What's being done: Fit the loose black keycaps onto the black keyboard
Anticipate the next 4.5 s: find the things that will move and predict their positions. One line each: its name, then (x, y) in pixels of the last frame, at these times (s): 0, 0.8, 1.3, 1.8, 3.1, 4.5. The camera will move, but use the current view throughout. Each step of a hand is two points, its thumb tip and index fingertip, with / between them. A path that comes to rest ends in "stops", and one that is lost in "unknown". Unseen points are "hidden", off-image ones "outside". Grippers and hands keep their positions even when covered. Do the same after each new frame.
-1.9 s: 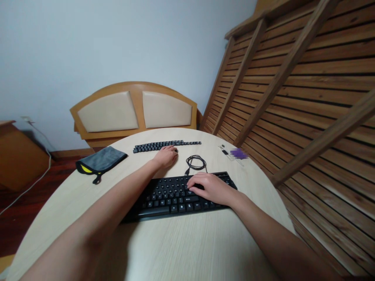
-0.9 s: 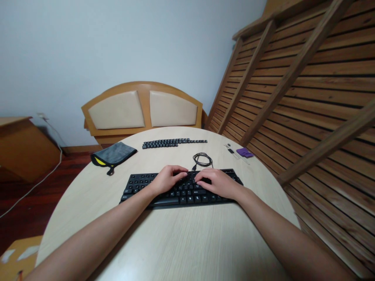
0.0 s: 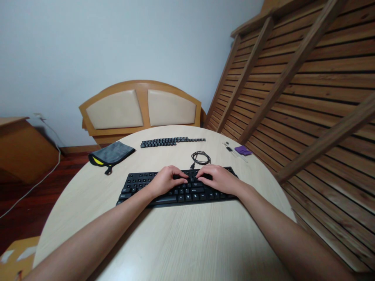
small black keycap: (175, 144) (175, 144) (175, 144) (175, 144) (175, 144) (170, 163)
left hand: (187, 181)/(189, 178) (186, 180)/(189, 179) (186, 183)/(189, 183) (187, 183)/(191, 183) (174, 158)/(176, 155) (171, 164)/(170, 165)
right hand: (199, 179)/(196, 179) (202, 204)/(192, 170) stops

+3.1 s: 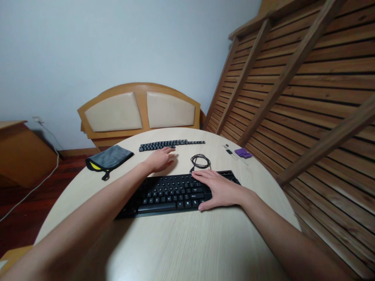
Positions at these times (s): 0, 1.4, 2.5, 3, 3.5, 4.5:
small black keycap: (174, 147) (169, 168) (178, 183) (182, 187) stops
left hand: (173, 161)/(175, 159) (170, 168)/(169, 168) (178, 185)/(182, 181) (181, 188)/(183, 185) (181, 188)/(183, 186) (180, 196)/(187, 188)

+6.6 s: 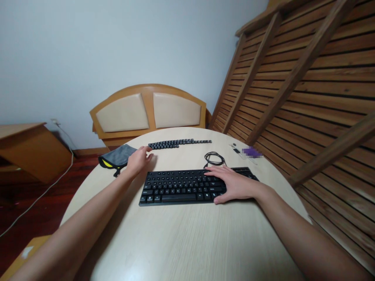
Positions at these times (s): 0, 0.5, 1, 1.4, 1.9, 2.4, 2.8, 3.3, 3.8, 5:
wide black keycap: (148, 148) (148, 148) (147, 152) (153, 169) (150, 177) (150, 179) stops
left hand: (153, 154)/(152, 151) (149, 151)/(149, 149) (147, 153)/(148, 152) (153, 169)/(156, 169) (149, 179)/(153, 179) (149, 181)/(152, 180) (149, 182)/(152, 181) (149, 182)/(150, 182) (152, 181)/(148, 186) (151, 182)/(150, 183)

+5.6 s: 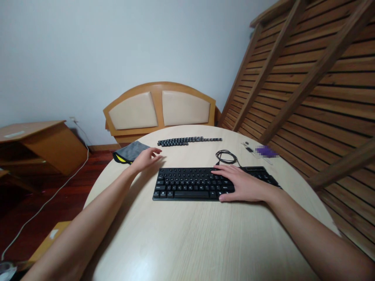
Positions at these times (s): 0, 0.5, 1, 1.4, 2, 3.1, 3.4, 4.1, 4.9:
small black keycap: (163, 145) (162, 144) (160, 148) (163, 162) (166, 173) (168, 176) stops
left hand: (162, 156)/(162, 153) (163, 148)/(163, 141) (160, 151)/(160, 151) (164, 161)/(164, 160) (168, 177)/(168, 176) (168, 178)/(167, 180) (168, 176)/(167, 179) (168, 177)/(166, 178) (164, 152)/(164, 147)

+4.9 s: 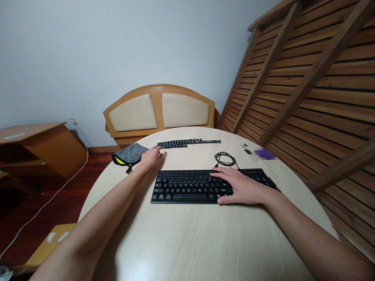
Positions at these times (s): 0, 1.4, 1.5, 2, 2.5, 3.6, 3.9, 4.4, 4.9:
small black keycap: (165, 147) (170, 172) (171, 173) (170, 178) stops
left hand: (163, 154)/(163, 149) (170, 174)/(172, 174) (171, 175)/(172, 175) (170, 180)/(171, 178) (170, 181)/(171, 180) (169, 181)/(172, 182) (171, 180)/(172, 182) stops

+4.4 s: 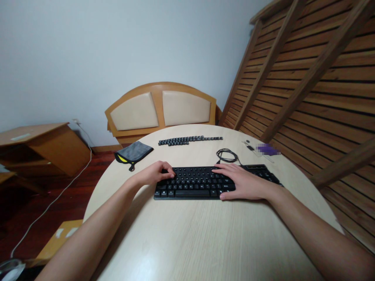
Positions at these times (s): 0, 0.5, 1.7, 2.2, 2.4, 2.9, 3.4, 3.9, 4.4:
small black keycap: (169, 144) (169, 144) (169, 144) (169, 143) (167, 145) (176, 165) (176, 174) stops
left hand: (175, 176)/(173, 178) (174, 176)/(173, 177) (167, 152)/(167, 147) (168, 147)/(169, 144) (167, 149)/(167, 148) (176, 165)/(179, 164) (177, 177)/(180, 176) stops

